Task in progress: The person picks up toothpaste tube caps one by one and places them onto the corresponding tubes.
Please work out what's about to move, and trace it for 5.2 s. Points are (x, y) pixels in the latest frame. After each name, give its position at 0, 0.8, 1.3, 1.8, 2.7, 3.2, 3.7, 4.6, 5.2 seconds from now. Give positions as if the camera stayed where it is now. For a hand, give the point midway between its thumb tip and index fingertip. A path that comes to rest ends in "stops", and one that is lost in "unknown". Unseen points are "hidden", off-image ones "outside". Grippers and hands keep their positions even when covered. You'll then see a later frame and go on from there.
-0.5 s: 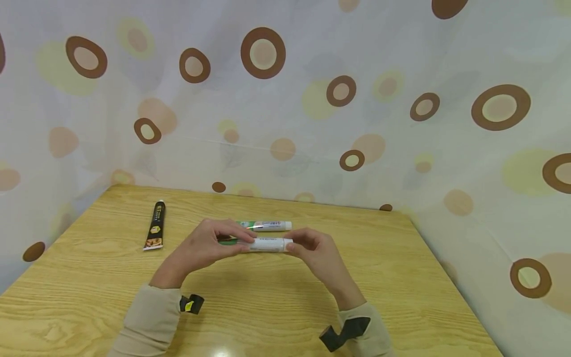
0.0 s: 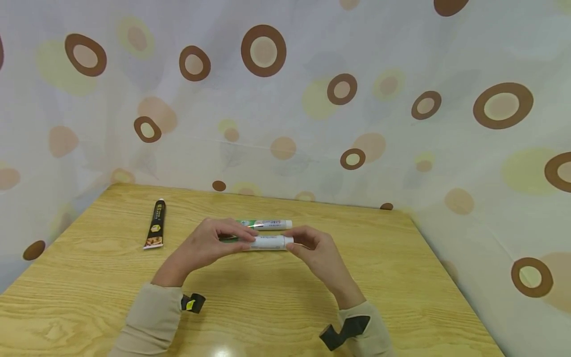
white and green toothpaste tube: (256, 243) (256, 243) (256, 244) (257, 249) (256, 257) (255, 264) stops
left hand: (261, 243) (261, 244) (258, 244) (259, 247) (261, 257) (261, 262) (260, 263) (204, 221) (171, 226)
right hand: (291, 237) (292, 237) (293, 238) (293, 245) (292, 252) (293, 255) (295, 251) (333, 250) (338, 268)

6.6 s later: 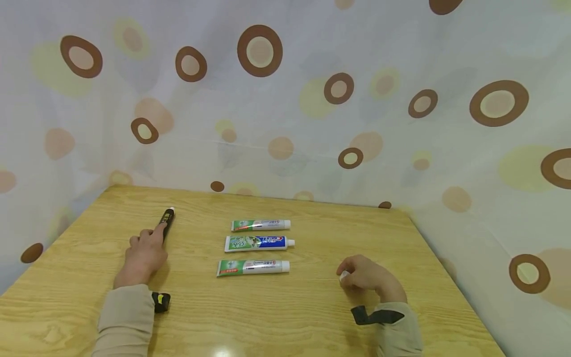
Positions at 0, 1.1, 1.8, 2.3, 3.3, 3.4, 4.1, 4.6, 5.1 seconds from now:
black toothpaste tube: (162, 228) (167, 227) (168, 228) (168, 226) (175, 219) (176, 219) (197, 216) (212, 218) (232, 225)
white toothpaste cap: (344, 276) (344, 274) (343, 274) (344, 268) (344, 254) (344, 253) (339, 246) (328, 239) (323, 236)
left hand: (175, 233) (177, 224) (182, 226) (182, 224) (187, 217) (188, 217) (208, 214) (220, 219) (239, 225)
right hand: (344, 276) (343, 275) (343, 272) (344, 262) (344, 249) (344, 248) (339, 240) (329, 236) (326, 231)

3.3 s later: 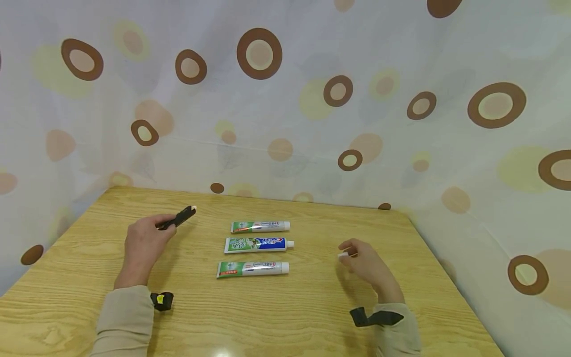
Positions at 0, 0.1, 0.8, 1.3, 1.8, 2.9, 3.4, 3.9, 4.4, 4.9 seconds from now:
black toothpaste tube: (175, 221) (177, 221) (198, 217) (212, 220) (232, 227) (253, 244) stops
white toothpaste cap: (344, 256) (343, 255) (338, 248) (327, 241) (322, 238) (291, 244) stops
left hand: (187, 219) (188, 219) (208, 216) (220, 221) (238, 227) (258, 242) stops
right hand: (343, 250) (343, 250) (339, 242) (329, 237) (325, 232) (298, 239) stops

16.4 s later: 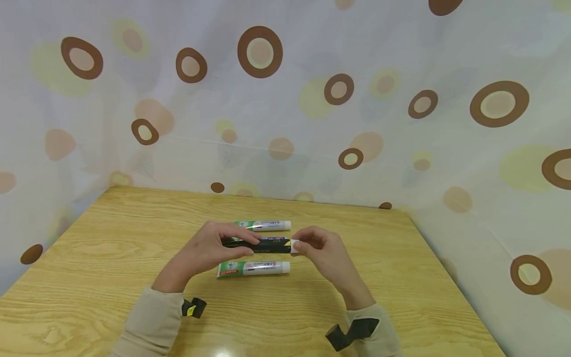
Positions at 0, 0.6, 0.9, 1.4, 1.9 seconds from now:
black toothpaste tube: (258, 246) (261, 251) (262, 255) (258, 266) (258, 279)
white toothpaste cap: (295, 246) (298, 250) (300, 254) (294, 264) (292, 278)
left hand: (264, 246) (263, 251) (265, 253) (260, 268) (259, 281)
right hand: (300, 239) (302, 243) (302, 246) (295, 258) (296, 272)

